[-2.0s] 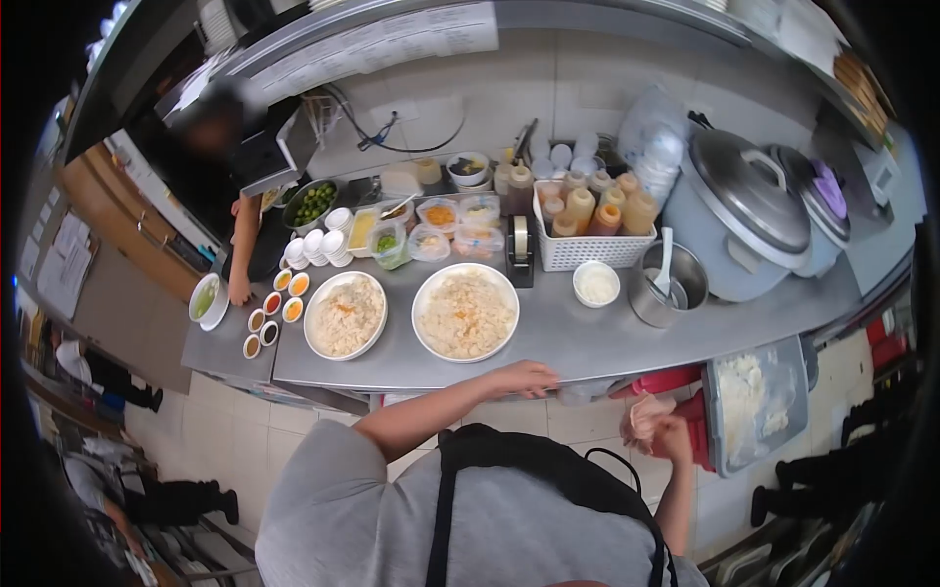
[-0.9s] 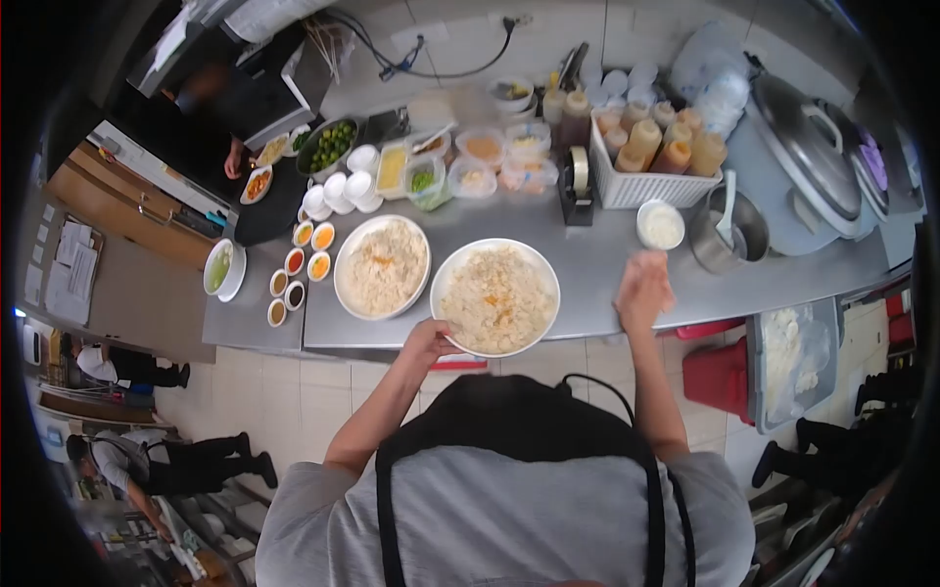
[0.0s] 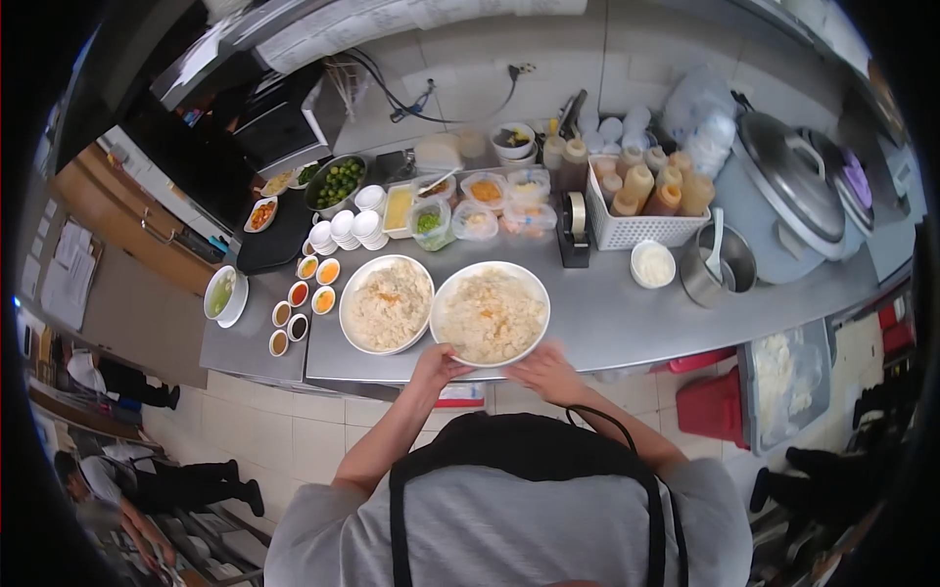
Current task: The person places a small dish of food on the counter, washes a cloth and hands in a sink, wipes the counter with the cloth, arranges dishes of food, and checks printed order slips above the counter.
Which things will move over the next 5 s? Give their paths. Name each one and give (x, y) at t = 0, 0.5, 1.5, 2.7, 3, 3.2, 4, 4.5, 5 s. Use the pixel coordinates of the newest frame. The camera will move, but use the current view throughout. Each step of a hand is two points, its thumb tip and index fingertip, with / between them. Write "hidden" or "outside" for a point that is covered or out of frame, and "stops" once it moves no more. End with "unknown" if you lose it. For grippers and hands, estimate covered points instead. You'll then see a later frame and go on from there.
pink cleaning cloth: (538, 362) (720, 368) (539, 337) hidden hidden hidden hidden hidden hidden
large white bowl of rice: (491, 314) (491, 282) (491, 282) hidden hidden hidden hidden hidden hidden
large white bowl of rice: (386, 304) (386, 304) (366, 299) (326, 412) hidden hidden hidden hidden hidden
small white dish: hidden hidden hidden (300, 537) outside outside hidden hidden hidden
left hand: (454, 347)/(463, 337) (454, 331)/(458, 326) (355, 333)/(349, 318) (336, 578)/(338, 560) outside unknown
right hand: (530, 380)/(509, 368) (726, 363)/(730, 356) (541, 273)/(539, 263) (303, 524)/(298, 526) outside unknown

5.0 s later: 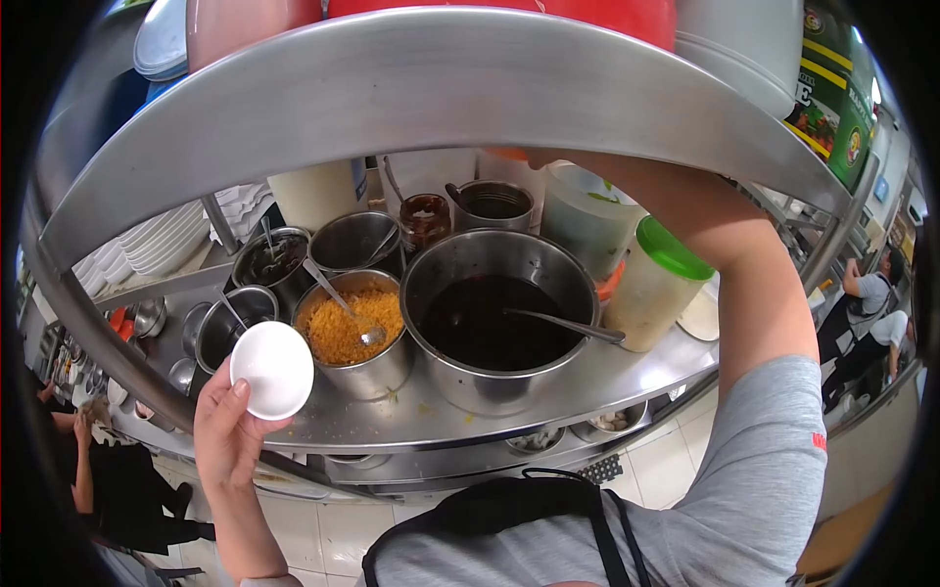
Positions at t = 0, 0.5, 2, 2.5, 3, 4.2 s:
small white dish: (272, 370) (296, 337) (308, 274) (385, 198) (484, 180) hidden
orange container lid: (510, 153) (505, 145) hidden (669, 208) stops
left hand: (240, 372)/(258, 342) (262, 342)/(283, 308) (275, 274)/(299, 258) (350, 184)/(356, 175) (459, 129)/(468, 135) (539, 91)/(535, 91)
right hand: (514, 141)/(516, 123) (515, 142)/(517, 123) (648, 160)/(652, 143) (666, 206)/(663, 189) (666, 202)/(665, 188) (688, 212)/(687, 197)

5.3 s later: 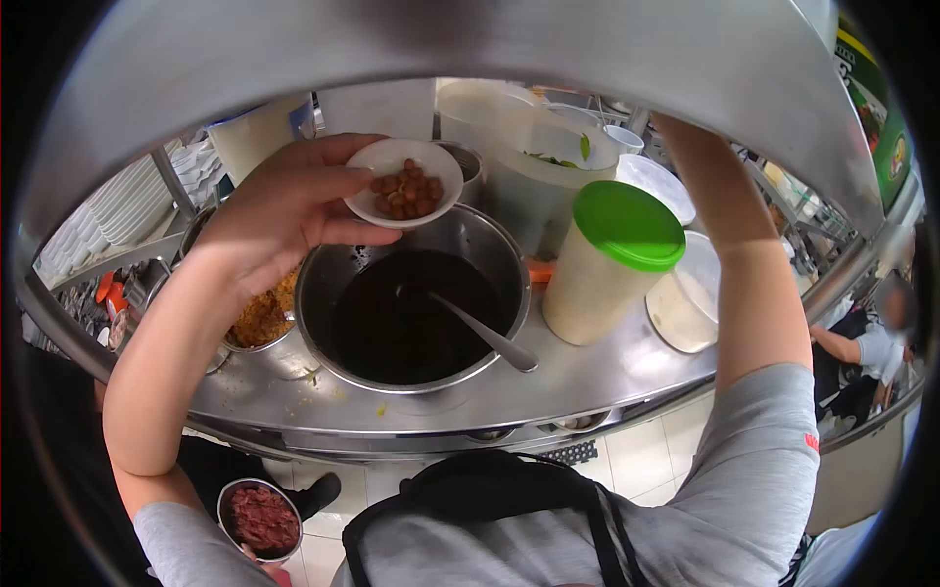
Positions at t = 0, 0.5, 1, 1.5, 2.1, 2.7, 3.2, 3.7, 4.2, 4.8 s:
small white dish: (402, 182) (392, 191) (637, 456) hidden outside hidden hidden hidden hidden hidden
orange container lid: hidden (486, 94) (586, 246) hidden hidden hidden hidden hidden hidden hidden
left hand: (370, 165)/(393, 146) (359, 173)/(381, 144) (617, 415)/(638, 353) unknown
right hand: (567, 57)/(559, 34) (511, 73)/(501, 52) (760, 291)/(762, 254) outside unknown

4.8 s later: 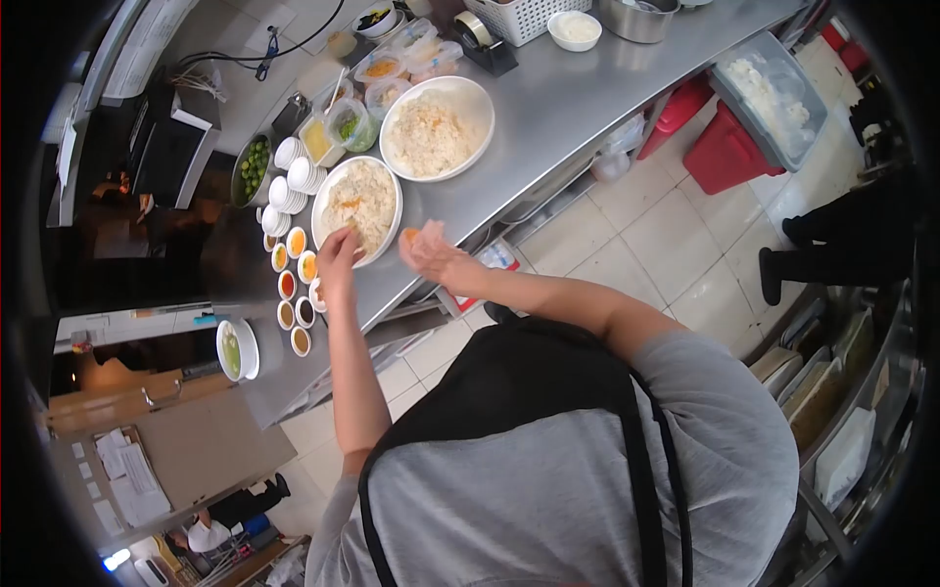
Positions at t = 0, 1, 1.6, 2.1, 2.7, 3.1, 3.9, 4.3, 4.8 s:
pink cleaning cloth: (423, 245) (567, 106) (567, 106) (567, 106) (567, 106) (557, 94) (515, 130) (628, 71) (707, 402)
small yellowish scrap: (352, 226) (489, 319) (462, 264) hidden hidden hidden hidden hidden hidden
left hand: (350, 229)/(351, 224) (481, 313)/(477, 309) (394, 409)/(384, 398) (389, 419)/(389, 420) (396, 411)/(389, 406) (407, 360)/(401, 358) (386, 226)/(389, 217) (413, 219)/(419, 207) (575, 172)/(578, 168)
right hand: (434, 266)/(415, 256) (498, 323)/(499, 314) (471, 263)/(468, 247) (471, 243)/(472, 241) (567, 213)/(563, 210) (542, 108)/(546, 85) (516, 146)/(508, 124) (618, 70)/(627, 61) (711, 388)/(709, 395)

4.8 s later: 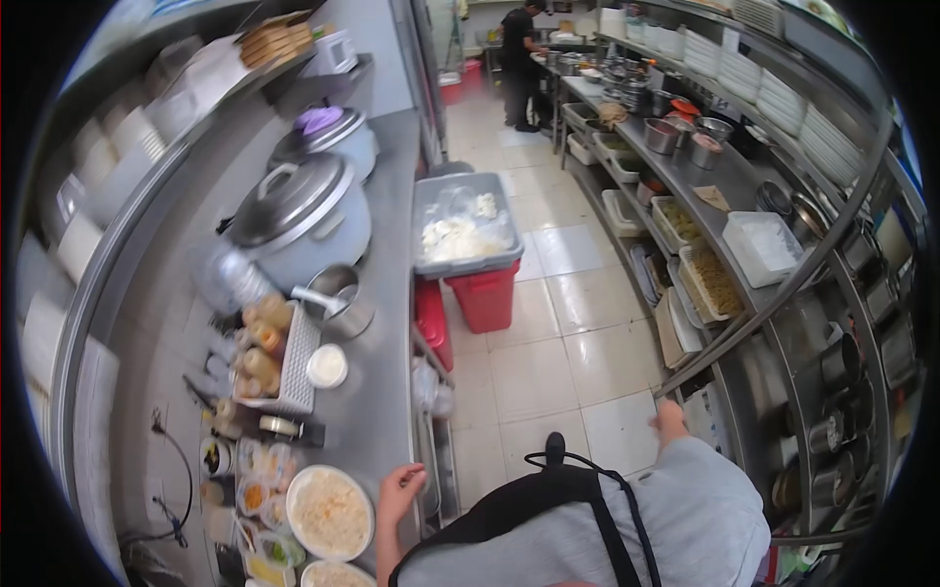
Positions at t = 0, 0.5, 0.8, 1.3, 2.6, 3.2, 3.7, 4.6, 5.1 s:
pink cleaning cloth: (662, 412) (658, 336) (619, 265) (652, 244) (567, 125) (555, 111) (503, 77) (485, 49) (482, 40)
left hand: (423, 471)/(421, 464) (452, 387)/(447, 389) (468, 308)/(465, 308) (539, 169)/(537, 169) (469, 139)/(466, 144) (453, 97)/(451, 99) (453, 100)/(450, 103) (463, 55)/(462, 57) (477, 35)/(479, 36)
right hand: (650, 410)/(656, 412) (660, 319)/(662, 322) (627, 248)/(627, 249) (646, 224)/(646, 227) (561, 116)/(563, 120) (551, 105)/(553, 106) (499, 70)/(501, 72) (483, 43)/(483, 44) (485, 33)/(484, 34)

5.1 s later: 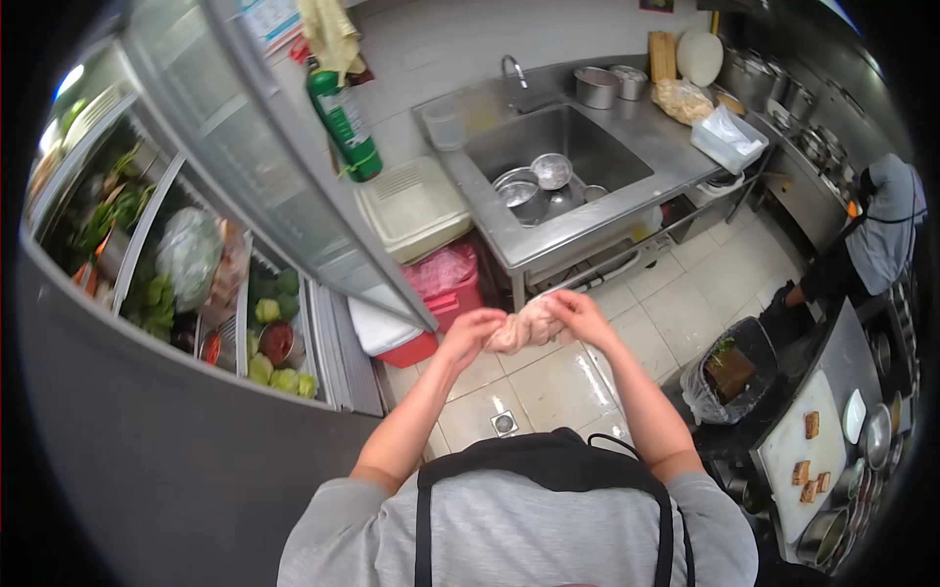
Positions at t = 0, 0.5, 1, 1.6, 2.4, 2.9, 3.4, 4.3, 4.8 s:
pink cleaning cloth: (524, 327) (559, 156) (545, 104) (490, 97) (485, 106) (489, 110) (499, 126) (540, 134) (543, 136)
left hand: (494, 315)/(502, 309) (556, 130)/(556, 122) (521, 108)/(519, 112) (500, 93)/(498, 93) (484, 88)/(483, 94) (486, 99)/(487, 99) (485, 116)/(495, 117) (532, 126)/(537, 125) (533, 119)/(543, 122)
right hand: (548, 302)/(542, 299) (560, 141)/(560, 136) (544, 77)/(550, 79) (466, 78)/(467, 77) (459, 73)/(464, 77) (462, 71)/(461, 69) (504, 111)/(504, 103) (525, 119)/(530, 124) (537, 115)/(539, 121)

